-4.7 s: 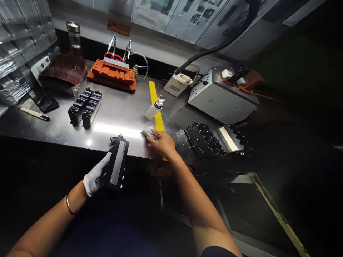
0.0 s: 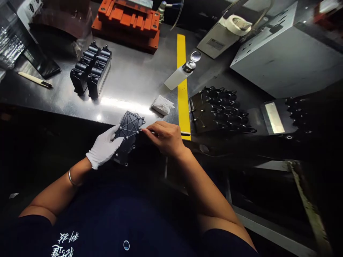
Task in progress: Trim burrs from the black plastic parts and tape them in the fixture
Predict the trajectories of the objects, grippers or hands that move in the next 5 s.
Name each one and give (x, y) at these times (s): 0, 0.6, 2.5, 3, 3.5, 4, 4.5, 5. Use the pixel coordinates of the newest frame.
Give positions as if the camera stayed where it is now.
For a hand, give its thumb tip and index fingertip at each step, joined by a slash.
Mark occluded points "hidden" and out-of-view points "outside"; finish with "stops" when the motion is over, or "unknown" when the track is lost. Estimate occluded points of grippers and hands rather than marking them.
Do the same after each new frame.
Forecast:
black plastic scalloped housing: (128, 137) (127, 136) hidden (109, 165) (108, 156) (104, 135) (99, 144) (91, 139)
slim trimming knife: (165, 132) (162, 133) (140, 157) (124, 166) (142, 152) (139, 145) (132, 151) (137, 159)
right hand: (143, 131)/(145, 134) (143, 130)/(146, 134) (141, 158)/(133, 152) (121, 169)/(119, 168) (137, 154)/(138, 146) (136, 149)/(136, 141) (132, 154)/(130, 151) (134, 162)/(134, 158)

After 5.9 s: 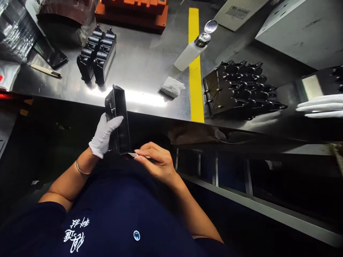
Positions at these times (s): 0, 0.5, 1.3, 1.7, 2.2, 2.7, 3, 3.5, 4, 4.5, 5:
black plastic scalloped housing: (118, 120) (120, 123) (131, 137) (122, 149) (117, 155) (128, 149) (128, 145) (130, 142) (134, 145) (130, 147) (135, 157)
slim trimming knife: (140, 156) (139, 156) (157, 118) (160, 134) (155, 129) (153, 126) (157, 126) (167, 145) (166, 146) (160, 145) (156, 155)
left hand: (123, 116)/(118, 116) (126, 119)/(122, 119) (136, 147)/(133, 133) (125, 149)/(130, 144) (122, 148)/(134, 155) (133, 149)/(131, 144) (131, 141)/(129, 136) (130, 155)/(124, 132) (131, 159)/(124, 133) (127, 149)/(127, 138) (126, 159)/(136, 152)
right hand: (136, 157)/(133, 154) (136, 157)/(132, 156) (153, 119)/(150, 122) (159, 137)/(155, 134) (151, 129)/(149, 127) (150, 127)/(144, 130) (157, 128)/(149, 130) (146, 152)/(161, 151) (147, 154)/(163, 155) (158, 145)/(155, 150) (153, 157)/(166, 167)

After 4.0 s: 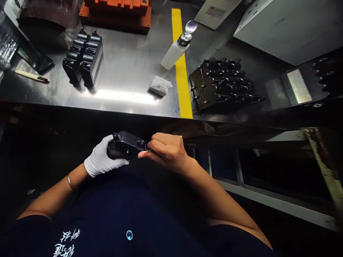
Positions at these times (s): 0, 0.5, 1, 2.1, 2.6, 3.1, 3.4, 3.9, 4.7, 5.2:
black plastic scalloped housing: (126, 146) (122, 148) (127, 158) (120, 156) (117, 154) (120, 135) (109, 141) (114, 144) (118, 148) (116, 147)
slim trimming knife: (155, 145) (150, 145) (147, 155) (151, 148) (151, 162) (144, 145) (141, 137) (138, 141) (140, 146) (144, 161)
left hand: (125, 161)/(116, 135) (119, 151)/(119, 140) (119, 161)/(127, 153) (121, 155)/(124, 147) (121, 155)/(123, 146) unknown
right hand: (137, 155)/(154, 154) (148, 144)/(146, 150) (144, 157)/(158, 165) (134, 164)/(146, 153) (142, 171)/(153, 164) (145, 136)/(147, 147) (140, 137)/(129, 140) (135, 140)/(135, 141) (140, 147)/(136, 154) (133, 178)/(142, 167)

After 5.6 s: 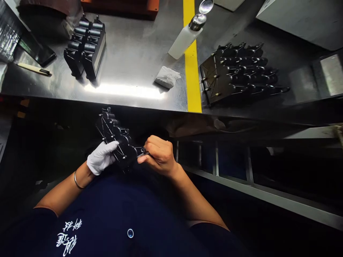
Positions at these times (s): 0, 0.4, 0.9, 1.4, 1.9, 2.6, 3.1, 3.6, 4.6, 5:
black plastic scalloped housing: (117, 139) (115, 136) (112, 131) (111, 133) (113, 138) (119, 140) (122, 144) (112, 133) (116, 136) (115, 137)
slim trimming knife: (146, 152) (162, 137) (153, 143) (151, 136) (143, 148) (145, 134) (153, 140) (144, 129) (140, 142) (141, 143)
right hand: (136, 161)/(147, 158) (148, 151)/(150, 125) (141, 141)/(135, 135) (141, 132)/(142, 132) (131, 161)/(143, 153) (142, 135)/(141, 140) (143, 146)/(155, 152) (142, 130)/(134, 132) (141, 144)/(134, 144) (141, 144)/(135, 144)

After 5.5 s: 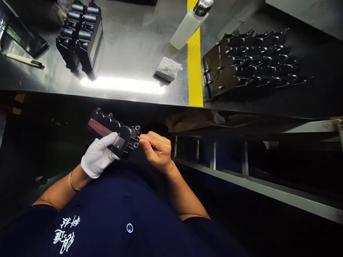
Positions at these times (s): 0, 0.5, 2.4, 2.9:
black plastic scalloped housing: (114, 133) (113, 132) (102, 129) (99, 128)
slim trimming knife: (141, 138) (140, 135) (142, 130) (137, 134)
right hand: (140, 140)/(133, 141) (141, 138)/(134, 137) (142, 131)/(139, 132) (137, 135)/(134, 140)

